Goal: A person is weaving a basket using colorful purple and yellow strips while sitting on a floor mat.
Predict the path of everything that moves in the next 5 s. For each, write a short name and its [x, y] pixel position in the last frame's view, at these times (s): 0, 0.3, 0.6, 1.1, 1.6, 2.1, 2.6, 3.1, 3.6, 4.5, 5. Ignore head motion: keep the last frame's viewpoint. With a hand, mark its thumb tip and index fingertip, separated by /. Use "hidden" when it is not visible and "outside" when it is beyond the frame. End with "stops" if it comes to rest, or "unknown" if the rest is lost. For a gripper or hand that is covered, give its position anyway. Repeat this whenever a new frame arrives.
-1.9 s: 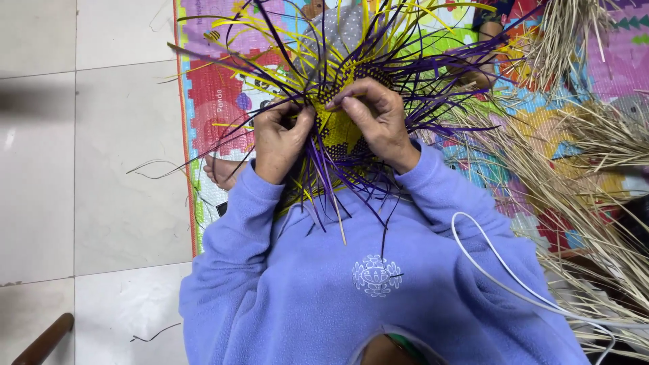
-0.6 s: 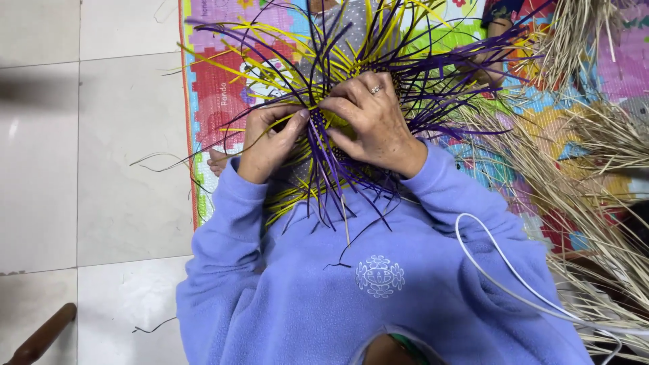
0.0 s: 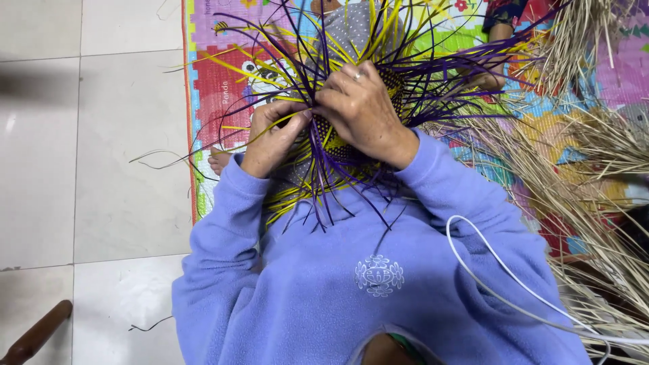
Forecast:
left hand: [304, 119]/[310, 110] [306, 120]/[307, 111] [302, 108]/[306, 110] [301, 113]/[307, 117] [311, 117]/[309, 120] [306, 116]/[310, 108] [313, 114]/[313, 112] [311, 114]/[312, 111] [318, 113]/[307, 130] [318, 117]/[317, 110] [318, 116]/[314, 110]
right hand: [318, 108]/[318, 99] [319, 106]/[322, 98] [320, 105]/[316, 98] [316, 108]/[316, 107] [317, 99]/[316, 93] [322, 119]/[320, 108] [320, 101]/[322, 93] [325, 109]/[320, 99] [326, 101]/[327, 94] [322, 104]/[318, 94] [284, 180]/[282, 180]

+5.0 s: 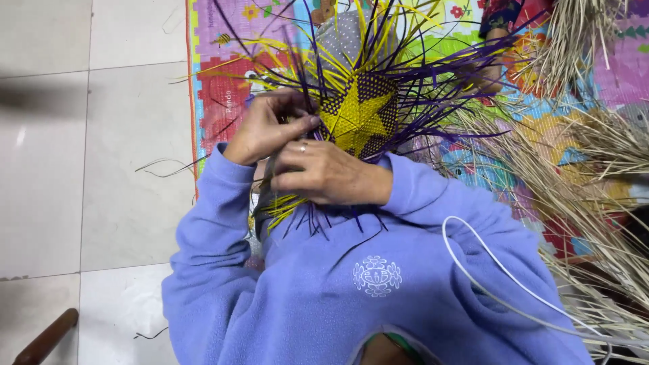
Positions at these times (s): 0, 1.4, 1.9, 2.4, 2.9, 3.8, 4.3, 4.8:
purple and yellow woven basket: [357, 114] [351, 117] [348, 120] [348, 118] [346, 118] [349, 120] [348, 122] [342, 124]
thin dark strip offcut: hidden hidden hidden hidden hidden [87, 178] [143, 161] [124, 165]
left hand: [315, 122]/[311, 115] [299, 120]/[305, 121] [306, 124]/[301, 129] [302, 118]/[307, 122] [304, 121]/[302, 120] [306, 117]/[310, 119] [311, 121]/[307, 123] [312, 122]/[308, 123]
right hand: [281, 185]/[278, 185] [315, 121]/[314, 111] [310, 107]/[309, 99] [317, 119]/[312, 123] [309, 112]/[309, 105] [319, 133]/[322, 128] [334, 121]/[331, 117] [330, 112]/[328, 111]

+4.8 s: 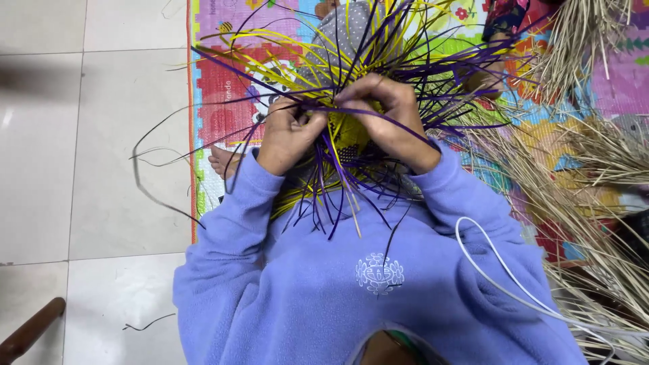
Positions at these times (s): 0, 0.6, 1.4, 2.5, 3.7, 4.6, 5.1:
purple and yellow woven basket: [355, 120] [366, 107] [342, 91] [330, 73] [328, 77] [365, 80] [359, 80]
thin dark strip offcut: [135, 152] [156, 148] [137, 210] [124, 172] [125, 175] [248, 172] [203, 142]
left hand: [324, 117]/[320, 118] [332, 116]/[322, 116] [289, 108]/[298, 132] [273, 91]/[279, 114] [269, 92]/[277, 118] [325, 112]/[323, 103] [211, 132]/[211, 126]
right hand: [345, 107]/[343, 105] [341, 140]/[339, 134] [361, 164]/[357, 147] [322, 143]/[307, 134] [321, 143]/[304, 131] [316, 161]/[328, 148] [365, 133]/[359, 120]

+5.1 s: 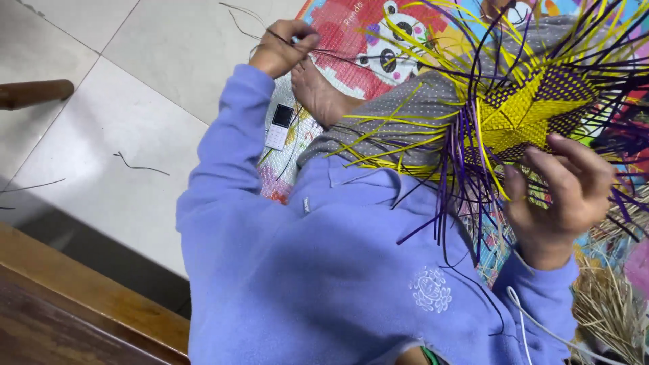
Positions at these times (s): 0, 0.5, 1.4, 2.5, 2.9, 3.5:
thin dark strip offcut: [302, 49] [308, 84] hidden hidden hidden hidden
long purple strip: hidden hidden hidden [481, 173] [490, 147] [502, 238]
left hand: [319, 44]/[321, 38] [316, 56]/[313, 46] [309, 56]/[305, 51] [459, 175]/[459, 174] [409, 159]/[409, 157] [446, 199]/[449, 204]
right hand: [512, 163]/[533, 150] [538, 189]/[570, 187] [509, 187]/[518, 187] [506, 173]/[505, 166] [593, 129]/[591, 127] [503, 221]/[475, 209]

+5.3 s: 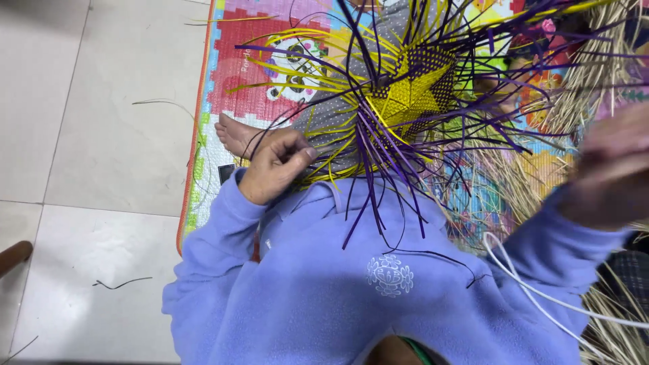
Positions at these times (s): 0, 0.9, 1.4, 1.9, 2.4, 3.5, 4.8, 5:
purple and yellow woven basket: [414, 93] [408, 103] [406, 104] [413, 107] [420, 98] [423, 90] [430, 93] [430, 93]
long purple strip: [294, 114] [320, 174] [282, 177] [237, 146] hidden hidden hidden hidden
small bunch of purple strips: hidden hidden hidden hidden hidden [239, 101] [193, 129] [193, 136]
left hand: [311, 158]/[312, 160] [334, 187]/[339, 191] [279, 187]/[292, 175] [242, 150]/[254, 143] [242, 98]/[241, 92] [243, 109]/[240, 107] [202, 143]/[189, 128] [200, 145]/[191, 137]
right hand: [633, 129]/[603, 145] [354, 169]/[352, 168] [354, 171]/[351, 166] [356, 171]/[355, 166] [366, 169]/[363, 163] [384, 158]/[379, 152] unknown

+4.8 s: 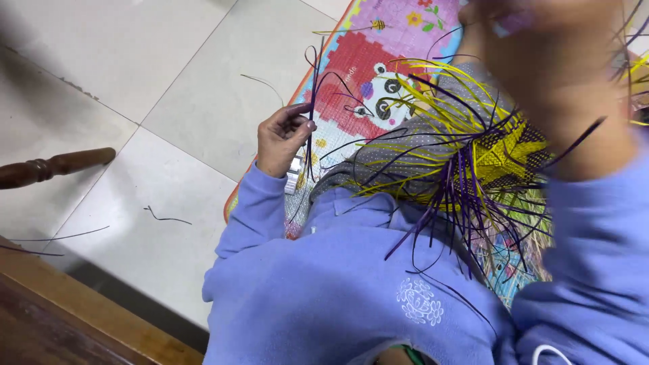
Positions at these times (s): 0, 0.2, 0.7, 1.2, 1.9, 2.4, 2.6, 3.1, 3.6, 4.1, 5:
small bunch of purple strips: [311, 109] [308, 115] [345, 119] [358, 112] [366, 115] [374, 110] [398, 104] [378, 118] [386, 93] [425, 75] [478, 45]
left hand: [312, 123]/[308, 107] [309, 124]/[306, 114] [334, 136]/[332, 135] [327, 132]/[327, 136] [330, 144]/[329, 143] [309, 159]/[308, 158] [294, 165]/[290, 164] [345, 140]/[348, 133] [325, 159]/[326, 157] [310, 171]/[311, 169] [293, 206]/[293, 202]

